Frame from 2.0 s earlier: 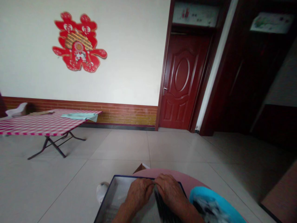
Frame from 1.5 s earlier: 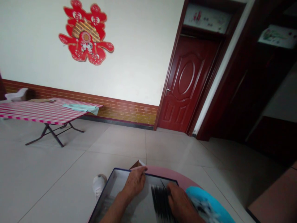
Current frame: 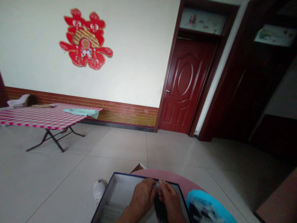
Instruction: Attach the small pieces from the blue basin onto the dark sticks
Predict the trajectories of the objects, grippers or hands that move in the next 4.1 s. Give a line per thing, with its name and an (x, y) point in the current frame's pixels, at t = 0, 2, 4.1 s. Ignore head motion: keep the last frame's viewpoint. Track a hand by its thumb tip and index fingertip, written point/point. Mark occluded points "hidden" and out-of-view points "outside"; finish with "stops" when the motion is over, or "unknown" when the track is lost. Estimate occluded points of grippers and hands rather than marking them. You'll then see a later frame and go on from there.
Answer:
translucent pen with dark refill: (154, 186) (155, 197) (161, 210)
left hand: (154, 188)/(157, 187) (162, 186)/(164, 195) (158, 215)/(161, 211)
right hand: (160, 181)/(158, 187) (167, 183)/(161, 180) (222, 216)/(215, 212)

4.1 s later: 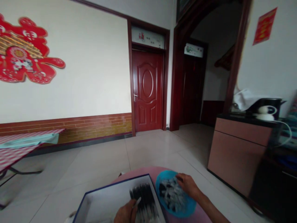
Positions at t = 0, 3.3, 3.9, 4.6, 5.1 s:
left hand: (134, 208)/(138, 204) (130, 201)/(132, 199) (128, 196)/(128, 197) (105, 213)/(107, 211) (104, 222)/(106, 218)

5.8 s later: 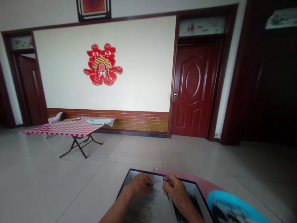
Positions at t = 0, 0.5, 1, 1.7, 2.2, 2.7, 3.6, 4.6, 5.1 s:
translucent pen barrel: (151, 185) (156, 173) (153, 174) (159, 174) (167, 182) (167, 179) (169, 179) (170, 182) (165, 171)
thin dark pen refill: (166, 188) (176, 166) (172, 176) (177, 175) (180, 176) (173, 178) hidden hidden hidden
left hand: (149, 192)/(147, 194) (149, 166)/(153, 170) (146, 171)/(150, 173) (151, 169)/(151, 174) (166, 186)/(169, 186) (168, 184)/(169, 177) (168, 185)/(172, 178) (171, 188)/(173, 188) (165, 172)/(168, 173)
right hand: (166, 182)/(163, 183) (174, 165)/(171, 165) (172, 174)/(168, 176) (175, 173)/(172, 172) (177, 174)/(173, 172) (180, 173)/(180, 167) (189, 177)/(184, 174) unknown

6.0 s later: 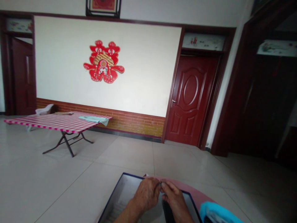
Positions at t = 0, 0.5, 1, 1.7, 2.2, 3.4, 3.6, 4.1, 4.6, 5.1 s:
translucent pen barrel: (157, 184) (156, 182) (160, 186) (159, 186) (159, 188) (158, 179) (151, 170) (152, 172) (156, 180) (159, 183)
left hand: (158, 187)/(161, 189) (157, 185)/(158, 187) (160, 188)/(161, 189) (159, 188)/(161, 190) (160, 191)/(160, 193) (160, 182)/(159, 181) (154, 174)/(152, 178) (154, 176)/(153, 167) (155, 186)/(160, 179) (159, 188)/(163, 180)
right hand: (163, 183)/(160, 181) (162, 184)/(159, 182) (165, 183)/(162, 192) (165, 183)/(162, 191) (164, 184)/(161, 194) (166, 180)/(162, 191) (167, 179)/(161, 188) (157, 201)/(156, 209) unknown

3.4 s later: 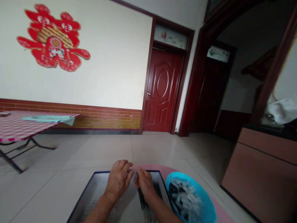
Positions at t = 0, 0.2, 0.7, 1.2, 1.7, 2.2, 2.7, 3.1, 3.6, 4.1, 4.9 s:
translucent pen barrel: (131, 167) (125, 161) (126, 163) (130, 169) (133, 170) (132, 169) stops
small translucent pen cap: hidden hidden hidden hidden hidden (139, 163) (138, 165) (135, 165) stops
left hand: (132, 170)/(133, 169) (127, 164)/(126, 168) (128, 166)/(128, 158) (130, 175)/(134, 167) (133, 175)/(136, 167) (130, 172)/(135, 167) (129, 172)/(133, 166) (129, 172)/(134, 167) (130, 173)/(134, 168) (130, 171)/(133, 173) (133, 168)/(133, 177)
right hand: (139, 166)/(136, 177) (140, 165)/(135, 174) (129, 187)/(129, 194) unknown

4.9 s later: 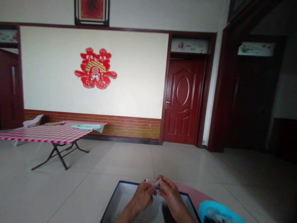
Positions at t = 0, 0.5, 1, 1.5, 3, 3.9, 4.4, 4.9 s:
translucent pen barrel: (154, 186) (154, 188) (153, 187) (153, 188) (155, 192) (154, 186) (141, 191) hidden
left hand: (157, 184)/(157, 195) (157, 184)/(156, 198) (155, 185)/(156, 198) (154, 187)/(156, 191) (159, 186)/(161, 197) (153, 194)/(157, 184) (139, 193)/(140, 194) unknown
right hand: (161, 179)/(158, 178) (160, 180)/(158, 177) (160, 179)/(158, 178) (159, 179)/(158, 179) (162, 178)/(158, 177) (162, 179)/(158, 178) (162, 180)/(161, 174) (157, 190)/(153, 185)

